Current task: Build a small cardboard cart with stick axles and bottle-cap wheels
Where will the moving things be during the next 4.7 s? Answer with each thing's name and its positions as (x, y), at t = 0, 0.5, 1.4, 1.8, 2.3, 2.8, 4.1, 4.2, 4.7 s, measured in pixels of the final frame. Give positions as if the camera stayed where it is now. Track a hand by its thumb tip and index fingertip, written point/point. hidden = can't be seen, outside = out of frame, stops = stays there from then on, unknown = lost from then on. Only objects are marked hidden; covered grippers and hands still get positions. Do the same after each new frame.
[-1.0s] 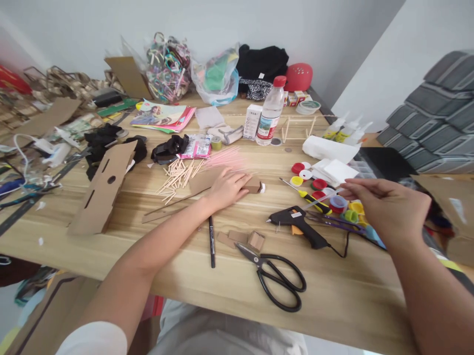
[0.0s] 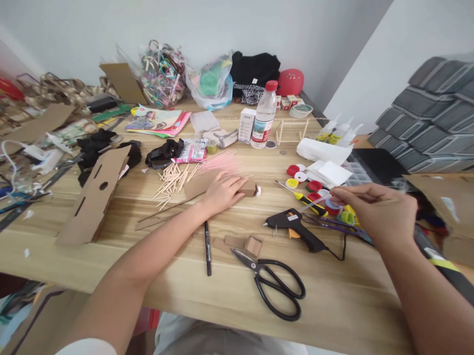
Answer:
right hand: (329, 189)/(338, 193) (326, 186)/(326, 189) (325, 188)/(321, 202) (317, 199)/(316, 187) (265, 185)/(260, 185) (245, 187)/(243, 184) stops

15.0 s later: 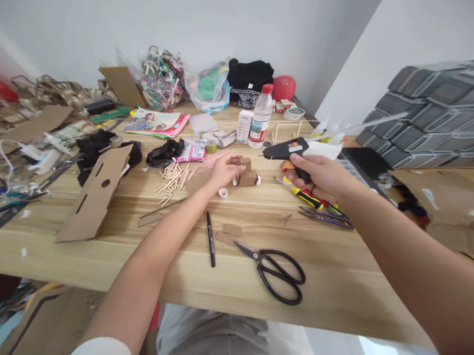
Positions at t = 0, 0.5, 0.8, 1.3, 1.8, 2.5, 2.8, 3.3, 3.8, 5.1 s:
black hot glue gun: (289, 150) (304, 202) (300, 209) (297, 214) stops
left hand: (246, 168)/(243, 157) (247, 173)/(247, 164) (247, 174)/(247, 164) (248, 175)/(248, 164) (248, 175)/(246, 163) (243, 184)/(243, 165) stops
right hand: (276, 154)/(286, 170) (299, 202)/(312, 225) (294, 210)/(309, 231) (295, 219)/(321, 228) (249, 172)/(239, 163) (250, 171)/(241, 168) (250, 171)/(241, 165) (253, 174)/(247, 160) (255, 183)/(252, 178) (252, 183)/(252, 173)

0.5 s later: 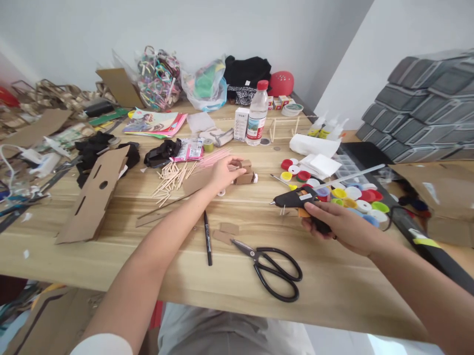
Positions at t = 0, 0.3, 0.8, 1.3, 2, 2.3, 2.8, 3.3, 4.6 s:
black hot glue gun: (299, 198) (295, 206) (294, 211) stops
left hand: (244, 171)/(243, 162) (243, 172)/(243, 163) (245, 173)/(244, 163) (245, 173)/(242, 161) (240, 183)/(239, 163) (240, 182)/(241, 164) (236, 183)/(238, 163) unknown
right hand: (293, 199)/(307, 222) (289, 206)/(305, 228) (292, 216)/(318, 224) (245, 170)/(235, 161) (246, 169)/(237, 166) (246, 169)/(237, 163) (249, 172)/(243, 159) (252, 181)/(249, 176) (249, 181)/(248, 171)

